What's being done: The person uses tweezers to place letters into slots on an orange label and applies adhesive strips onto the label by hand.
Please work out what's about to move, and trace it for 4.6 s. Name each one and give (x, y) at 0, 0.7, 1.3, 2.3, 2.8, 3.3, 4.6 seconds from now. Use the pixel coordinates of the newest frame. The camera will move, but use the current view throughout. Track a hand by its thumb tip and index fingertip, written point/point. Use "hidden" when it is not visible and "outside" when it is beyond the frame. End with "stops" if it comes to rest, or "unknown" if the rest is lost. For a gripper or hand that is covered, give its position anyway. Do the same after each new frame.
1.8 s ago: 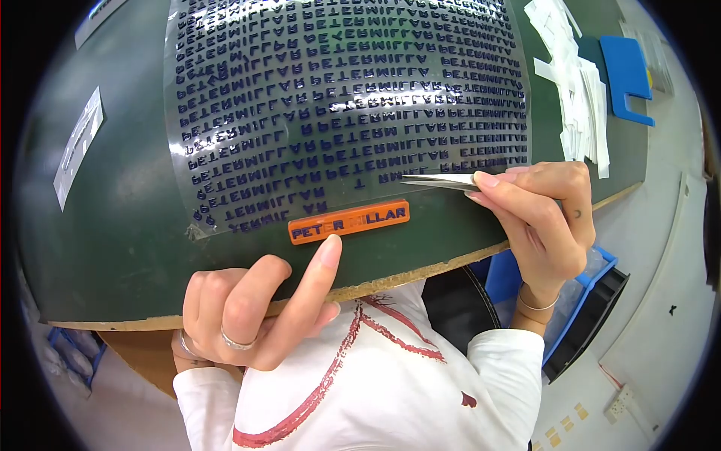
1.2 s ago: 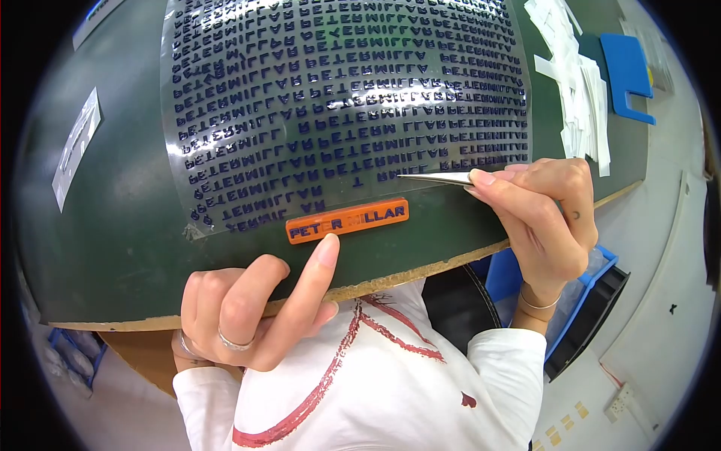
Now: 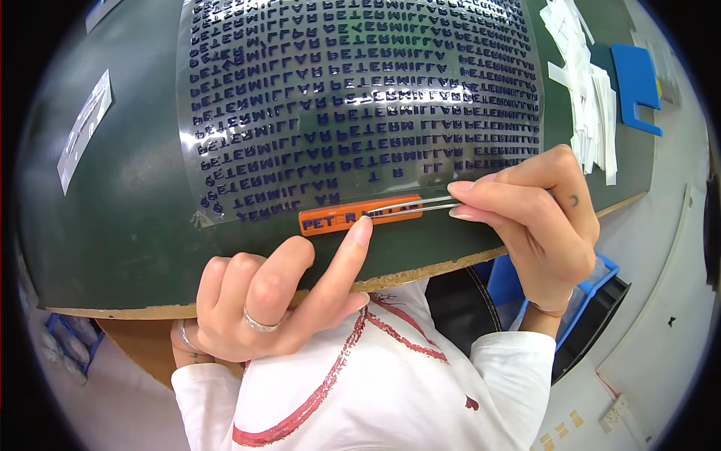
metal tweezers: (442, 203) outside outside outside (403, 186) (460, 194) (555, 155)
navy letter E: hidden hidden hidden (186, 33) (334, 235) (347, 225) (340, 227)
left hand: (358, 285)/(348, 224) (336, 301)/(328, 241) (284, 284)/(333, 262) (286, 309)/(296, 265) (301, 290)/(302, 237) (336, 297)/(333, 237) (360, 362)/(383, 340)

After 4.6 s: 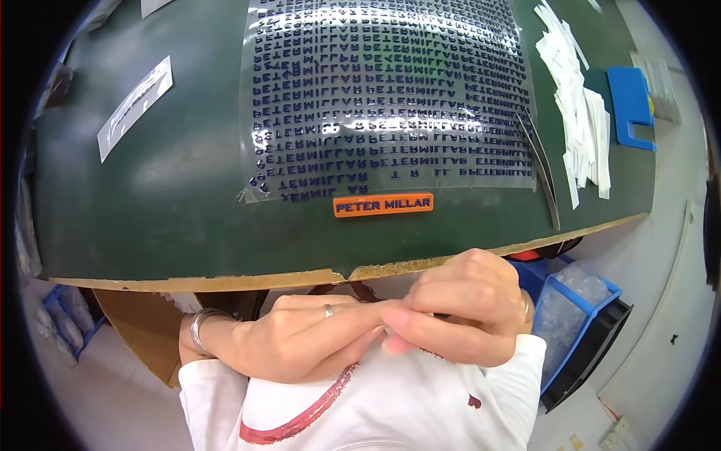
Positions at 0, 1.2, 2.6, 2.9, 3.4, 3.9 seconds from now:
wide clear adhesive film: hidden hidden hidden hidden (600, 154) (500, 282)
white backing paper strip: hidden hidden hidden hidden (600, 154) (500, 282)
left hand: (369, 335)/(392, 309) (157, 306)/(160, 307) (323, 190)/(313, 210) (351, 260)/(338, 269) (438, 357)/(471, 334) (452, 312)/(505, 235)
right hand: (381, 330)/(389, 314) (383, 324)/(385, 325) (423, 193)/(454, 186) (601, 162)/(618, 153) (609, 168)/(609, 159) (491, 341)/(510, 294)

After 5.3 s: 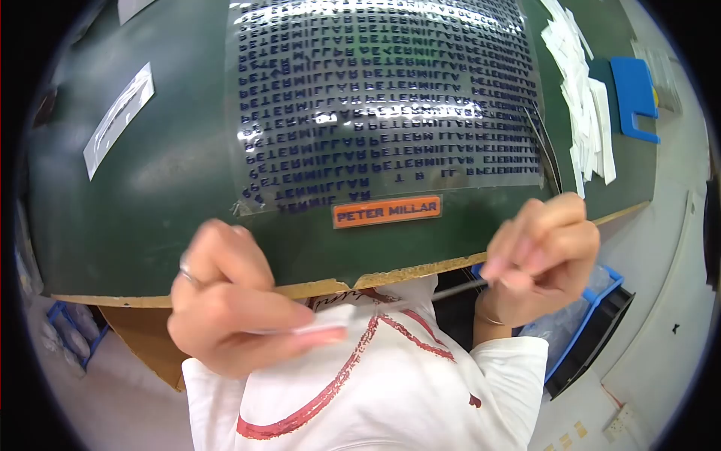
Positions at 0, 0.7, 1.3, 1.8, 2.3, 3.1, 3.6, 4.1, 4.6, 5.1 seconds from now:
metal tweezers: (548, 152) (548, 152) (548, 152) (548, 152) (548, 152) (548, 152) (548, 152) (502, 188) (412, 193) (469, 207)
narrow clear adhesive strip: (388, 212) (388, 212) (388, 212) (383, 223) (408, 325) (382, 250) (306, 249) (122, 110) stops
wide clear adhesive film: (451, 291) (381, 214) (383, 213) (383, 225) (409, 325) (382, 250) (306, 249) (122, 110) stops
white backing paper strip: (321, 321) (253, 241) (271, 231) (268, 225) (444, 271) (382, 249) (305, 248) (124, 108) stops
navy letters MI: (398, 210) (398, 210) (398, 210) (394, 217) (390, 231) (384, 250) hidden hidden hidden hidden
navy letter R: hidden hidden hidden hidden hidden (350, 195) (350, 195) (350, 195) (357, 200) (417, 217)
left hand: (326, 318)/(301, 313) (279, 222)/(239, 184) (265, 225)/(253, 205) (279, 242)/(267, 257) (342, 344)/(355, 335) (350, 283)/(374, 261) (214, 293)/(216, 272) (217, 267)/(218, 226) (339, 282)/(390, 267) (345, 267)/(388, 243)
right hand: (463, 286)/(522, 266) (444, 193)/(484, 160) (416, 257)/(445, 195) (418, 194)/(456, 194) (456, 265)/(520, 211) (436, 247)/(457, 215) (553, 177)/(562, 166) (514, 191)/(530, 170) (445, 211)/(434, 179) (491, 205)/(490, 190)

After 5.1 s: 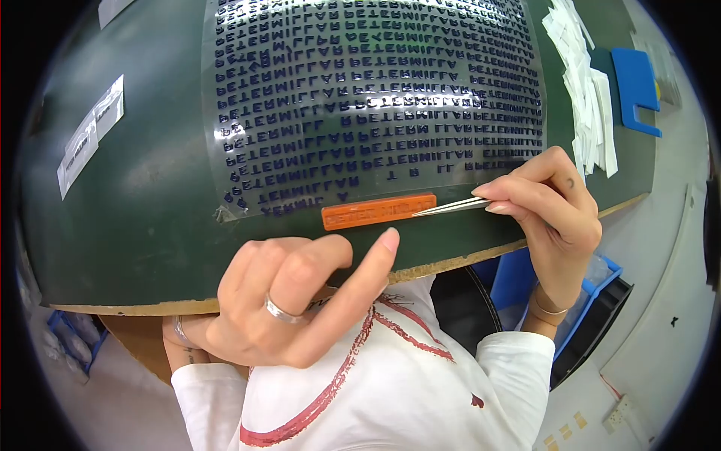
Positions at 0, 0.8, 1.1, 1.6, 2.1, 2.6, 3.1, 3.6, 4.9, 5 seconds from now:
metal tweezers: (471, 203) (421, 190) (414, 198) (478, 203) (388, 191) (359, 196) (442, 197) (443, 203) (468, 205) (467, 206)
navy letter R: (415, 214) (430, 205) stops
navy letter A: (342, 196) (342, 196) (349, 206) (420, 207) (423, 207) (426, 208) stops
navy letters RMIL: (302, 204) (302, 204) (302, 204) (302, 204) (302, 204) (303, 209) (385, 211) (392, 212) (402, 208) (402, 209)
left hand: (340, 270)/(384, 245) (390, 269)/(401, 221) (389, 274)/(396, 227) (384, 267)/(397, 218) (390, 288)/(394, 234) (384, 278)/(398, 239) (345, 280)/(385, 244) (340, 272)/(362, 221) (391, 281)/(372, 206) (392, 284)/(370, 206)
right hand: (494, 201)/(493, 184) (465, 203)/(459, 181) (456, 209)/(447, 187) (494, 210)/(496, 186) (431, 206)/(419, 179) (404, 212)/(385, 183) (465, 202)/(459, 175) (467, 211)/(463, 186) (485, 208)/(491, 192) (485, 211)/(491, 194)

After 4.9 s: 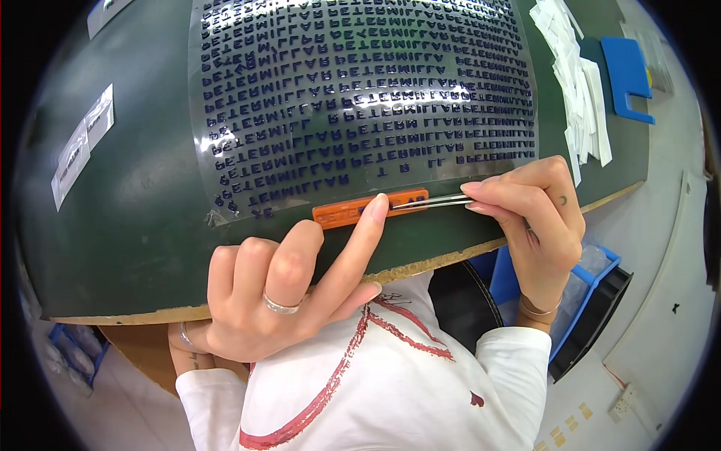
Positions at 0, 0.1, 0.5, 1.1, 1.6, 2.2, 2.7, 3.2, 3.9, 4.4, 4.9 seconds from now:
metal tweezers: (455, 200) (454, 201) (449, 198) (458, 203) (327, 196) (417, 195) (422, 198) (436, 198) (422, 209) (420, 207) (299, 205)
navy letters RMIL: (388, 206) (387, 206) (388, 205) (372, 203) stops
navy letters TE: (261, 212) (261, 212) (261, 212) (261, 212) (272, 212) (355, 215) (361, 211) (362, 212) (362, 213) (362, 212) hidden
left hand: (379, 281)/(355, 205) (379, 284)/(353, 205) (379, 296)/(348, 208) (381, 310)/(345, 215) (387, 303)/(352, 217) (375, 314)/(351, 234) (358, 295)/(339, 227) (360, 301)/(345, 225) (356, 312)/(337, 234) (359, 306)/(343, 231) (344, 309)/(333, 238)
right hand: (473, 202)/(478, 185) (473, 205)/(478, 188) (471, 203)/(477, 184) (469, 208)/(474, 183) (380, 210)/(351, 181) (446, 191)/(437, 170) (447, 202)/(446, 183) (457, 203)/(458, 183) (451, 214)/(445, 193) (444, 214)/(441, 196) (363, 216)/(324, 194)

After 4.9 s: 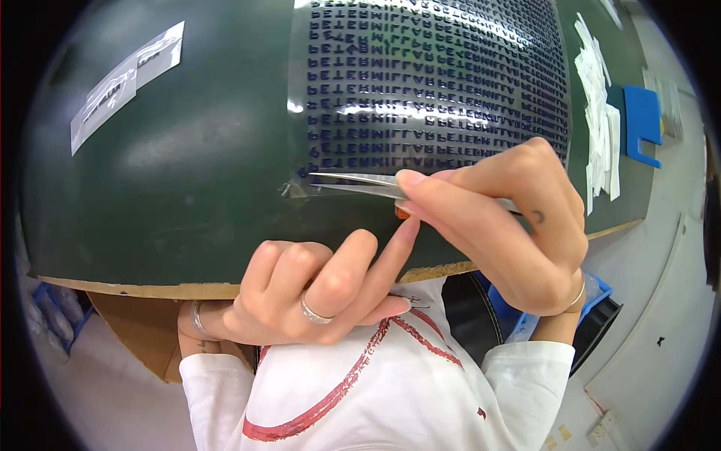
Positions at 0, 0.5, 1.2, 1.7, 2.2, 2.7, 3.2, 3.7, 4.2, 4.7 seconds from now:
metal tweezers: (385, 186) (373, 185) (461, 203) (543, 192) (527, 181) (507, 202) (530, 196) outside outside (485, 164)
navy letter P: (317, 186) (293, 184) (396, 199) (388, 200) (379, 201) stops
navy letter L: hidden hidden hidden (492, 172) (494, 171) (462, 201) stops
navy letter E: hidden hidden hidden hidden hidden hidden hidden hidden outside (424, 192)
left hand: (406, 293)/(401, 225) (383, 278)/(382, 226) (377, 269)/(370, 204) (385, 280)/(374, 210) (375, 278)/(416, 235) (390, 252)/(437, 211) (399, 248)/(442, 209) (373, 262)/(391, 217) (377, 261)/(381, 213) (382, 265)/(390, 218)
right hand: (437, 208)/(426, 179) (435, 207)/(422, 171) (486, 210)/(485, 187) (543, 199)/(562, 186) (536, 192)/(549, 183) (525, 203)/(531, 189) (534, 202)/(549, 180) outside outside (518, 143)/(511, 123)

